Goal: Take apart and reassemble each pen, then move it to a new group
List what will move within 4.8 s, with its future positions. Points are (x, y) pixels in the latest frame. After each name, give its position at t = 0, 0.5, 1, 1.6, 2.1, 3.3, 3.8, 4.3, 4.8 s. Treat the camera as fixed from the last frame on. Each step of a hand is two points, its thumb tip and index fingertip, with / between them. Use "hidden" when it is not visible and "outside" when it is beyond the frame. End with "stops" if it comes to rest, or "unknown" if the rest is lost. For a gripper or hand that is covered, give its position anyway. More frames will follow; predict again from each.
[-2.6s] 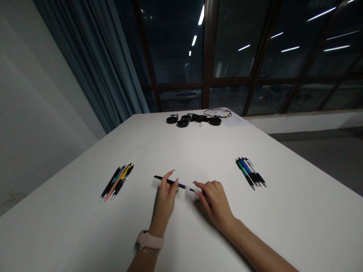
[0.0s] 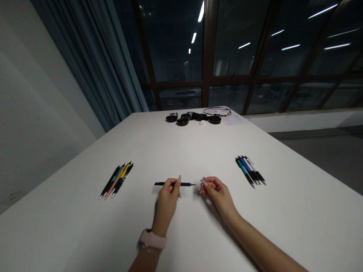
dark blue pen: (173, 184) (174, 185) (176, 186) (177, 187) (178, 187) stops
silver pen tip: (202, 184) (200, 185) (197, 187) (198, 190) (200, 190) hidden hidden (201, 190) hidden
left hand: (181, 179)/(179, 186) (183, 179)/(180, 187) (185, 181)/(183, 189) (186, 184)/(185, 188) (188, 187)/(187, 189) (188, 186)/(185, 177) (188, 184)/(184, 183) (188, 184)/(184, 191) (189, 187)/(185, 193)
right hand: (204, 182)/(203, 182) (200, 184)/(201, 184) (196, 189)/(196, 187) (198, 185)/(198, 198) (198, 183)/(199, 197) (201, 184)/(204, 198) (198, 188)/(199, 197) (198, 191)/(197, 193) (197, 190)/(198, 203)

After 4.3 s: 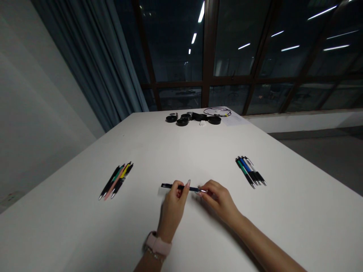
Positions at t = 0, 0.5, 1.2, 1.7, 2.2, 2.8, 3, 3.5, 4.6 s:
left hand: (189, 184)/(185, 192) (190, 188)/(186, 193) (191, 186)/(186, 193) (191, 186)/(187, 193) (191, 186)/(187, 194) (191, 186)/(186, 194) (192, 187)/(187, 194) (189, 185)/(185, 193) (185, 181)/(164, 171)
right hand: (200, 192)/(198, 194) (198, 191)/(200, 203) (199, 188)/(200, 200) (199, 190)/(202, 200) (200, 193)/(202, 199) (199, 196)/(200, 196) (199, 194)/(201, 201) (199, 197)/(198, 193) (195, 200)/(198, 207)

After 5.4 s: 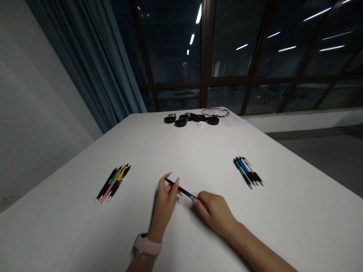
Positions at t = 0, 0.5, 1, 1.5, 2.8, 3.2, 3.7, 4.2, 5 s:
dark blue pen: (183, 190) (191, 183) (194, 182) (195, 182) (257, 170) stops
black pen with white label: (119, 183) (119, 183) (121, 182) (142, 181) (189, 188) (187, 189) (189, 182) (187, 183) (183, 185)
left hand: (178, 180)/(172, 175) (151, 180)/(147, 175) (128, 187)/(117, 185) (140, 187)/(138, 187) (185, 197)/(184, 203) (185, 197)/(181, 206) (191, 187)/(187, 200) unknown
right hand: (195, 199)/(199, 208) (201, 183)/(207, 201) (204, 180)/(210, 198) (204, 181)/(209, 198) (264, 177)/(269, 186) (264, 176)/(270, 185) (264, 175)/(263, 174) (253, 168)/(250, 170) (192, 189)/(194, 204)

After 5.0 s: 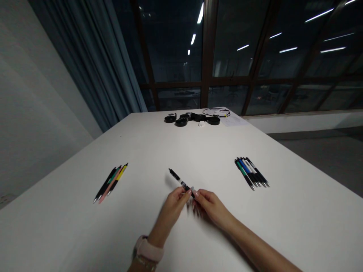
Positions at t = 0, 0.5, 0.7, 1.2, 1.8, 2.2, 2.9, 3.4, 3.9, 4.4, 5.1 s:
black pen with white label: (184, 185) (192, 185) (198, 183) (198, 184) (199, 183) (198, 180) (183, 184) (181, 184) (182, 185) (182, 188) (183, 185)
left hand: (194, 189)/(193, 195) (187, 191)/(188, 202) (188, 191)/(188, 203) (186, 190)/(181, 203) (184, 189)/(180, 203) (188, 191)/(188, 203) (192, 188)/(194, 192) (192, 187)/(192, 192) (192, 187)/(195, 189) (195, 188)/(194, 195) (194, 188)/(195, 186)
right hand: (193, 190)/(194, 205) (200, 194)/(201, 202) (201, 195)/(203, 199) (207, 186)/(209, 197) (195, 194)/(203, 201) (200, 190)/(203, 200) (196, 190)/(197, 209) (196, 194)/(198, 208) (202, 182)/(201, 206) (198, 196)/(200, 206) (196, 193)/(201, 211)

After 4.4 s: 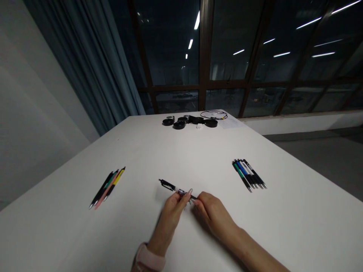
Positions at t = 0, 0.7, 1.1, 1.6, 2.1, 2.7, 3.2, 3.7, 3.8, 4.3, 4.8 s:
black pen with white label: (179, 191) (180, 188) (180, 188) (179, 188) (175, 189) (179, 190) (178, 190) (175, 189) (176, 189) (157, 184) (167, 184)
thin ink refill: hidden hidden hidden hidden hidden hidden hidden hidden hidden (187, 193) (196, 184)
black and silver pen tip: hidden hidden hidden hidden hidden (199, 202) (198, 200) (196, 198) (197, 197) (198, 196) (206, 188)
left hand: (192, 191)/(192, 198) (191, 191)/(193, 189) (188, 190)/(190, 190) (191, 190)/(188, 193) (188, 188)/(184, 193) (190, 189)/(186, 193) (191, 189)/(186, 193) (185, 187)/(183, 193) (185, 187)/(183, 192) (165, 183)/(166, 183) (172, 184)/(170, 180)
right hand: (195, 199)/(197, 210) (192, 196)/(198, 214) (196, 194)/(195, 214) (193, 205)/(194, 212) (193, 196)/(191, 190) (196, 191)/(190, 195) (195, 193)/(192, 193) (196, 193)/(192, 197) (195, 193)/(193, 200) (196, 195)/(201, 200) (207, 187)/(207, 192)

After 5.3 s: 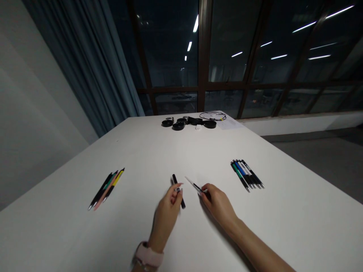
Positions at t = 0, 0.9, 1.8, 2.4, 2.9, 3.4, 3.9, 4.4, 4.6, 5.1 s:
black pen with white label: (179, 190) (185, 194) (186, 196) (189, 196) (189, 196) (188, 193) (179, 197) (174, 199) stops
thin ink refill: (193, 184) (190, 191) (192, 190) (192, 190) (192, 190) (192, 190) (191, 183) (184, 186) (183, 188) (178, 191)
left hand: (183, 191)/(180, 183) (186, 197)/(189, 192) (186, 197)/(189, 191) (176, 192)/(180, 188) (172, 195)/(174, 202) (186, 201)/(190, 199) (179, 196)/(179, 199) (174, 197)/(174, 197) (177, 195)/(173, 198) (175, 201)/(176, 197)
right hand: (203, 193)/(201, 193) (198, 200)/(194, 201) (200, 195)/(198, 190) (201, 191)/(200, 186) (210, 179)/(215, 193) (200, 191)/(197, 183) (192, 197)/(187, 185) (192, 201)/(185, 187) (191, 205)/(182, 191) (188, 206)/(179, 191)

